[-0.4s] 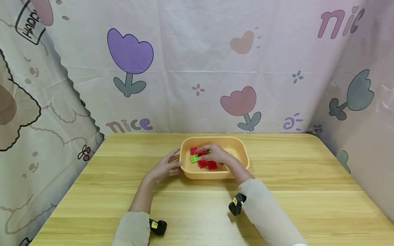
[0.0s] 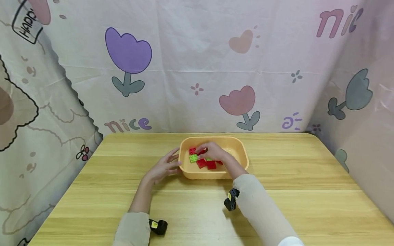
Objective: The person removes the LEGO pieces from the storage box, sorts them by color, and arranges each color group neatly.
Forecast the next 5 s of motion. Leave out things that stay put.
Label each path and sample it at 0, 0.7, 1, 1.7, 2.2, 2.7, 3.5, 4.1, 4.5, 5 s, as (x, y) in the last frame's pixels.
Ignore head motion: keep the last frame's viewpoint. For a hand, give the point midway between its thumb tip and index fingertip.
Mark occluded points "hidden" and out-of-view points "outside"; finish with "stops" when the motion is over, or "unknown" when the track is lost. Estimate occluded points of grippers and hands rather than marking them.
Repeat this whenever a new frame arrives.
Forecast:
green LEGO brick: (194, 159) (193, 159) (193, 159) (194, 160) (195, 158) (194, 153) (201, 153) (206, 163) (205, 175) (197, 187)
right hand: (192, 156) (189, 158) (190, 159) (190, 160) (191, 159) (191, 155) (198, 155) (202, 165) (201, 177) (194, 189)

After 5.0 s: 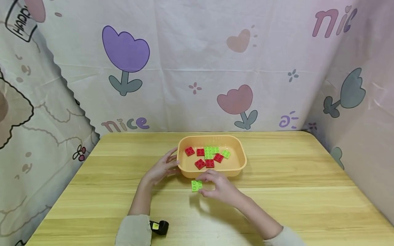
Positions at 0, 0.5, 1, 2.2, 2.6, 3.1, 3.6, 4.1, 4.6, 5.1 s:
green LEGO brick: (196, 186) (192, 191) stops
right hand: (194, 188) (189, 194) (187, 194) (186, 194) (186, 194) (195, 172) (206, 147) (207, 151) (207, 156) (206, 158)

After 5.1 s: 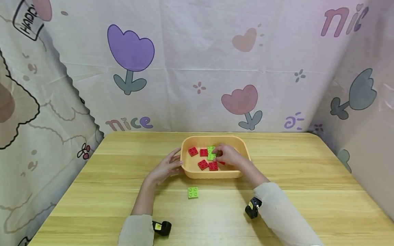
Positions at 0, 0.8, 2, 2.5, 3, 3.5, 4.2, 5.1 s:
green LEGO brick: (212, 157) (212, 157) (212, 154) (214, 157) (216, 165) (211, 180) (203, 193) (206, 192)
right hand: (209, 158) (210, 158) (210, 156) (212, 159) (214, 167) (209, 182) (201, 194) (203, 194)

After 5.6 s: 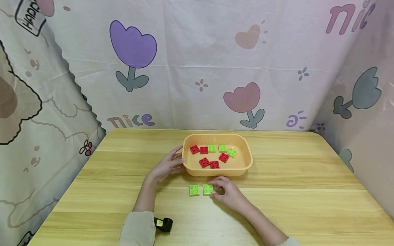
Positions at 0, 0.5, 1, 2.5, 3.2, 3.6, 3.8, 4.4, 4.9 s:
right hand: (205, 192) (206, 191) (207, 193) (212, 146) (209, 148) stops

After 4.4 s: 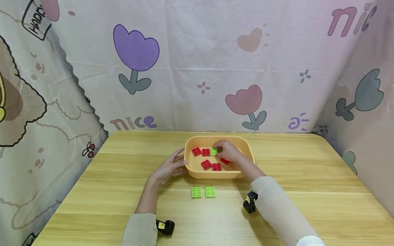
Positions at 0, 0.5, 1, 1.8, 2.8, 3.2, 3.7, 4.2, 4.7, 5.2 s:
green LEGO brick: (214, 152) (213, 151) (213, 151) (217, 155) (227, 180) (227, 187) (225, 192) stops
right hand: (210, 153) (209, 152) (210, 153) (214, 157) (224, 183) (224, 190) (222, 195) stops

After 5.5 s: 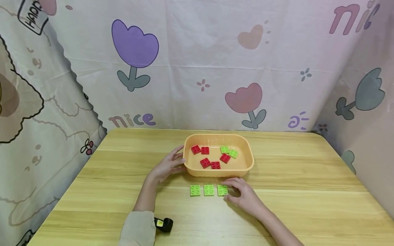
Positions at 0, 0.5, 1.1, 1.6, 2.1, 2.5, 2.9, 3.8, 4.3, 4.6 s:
right hand: (219, 193) (222, 191) (225, 154) (222, 146) (222, 148) (222, 150) (221, 151) (218, 151) stops

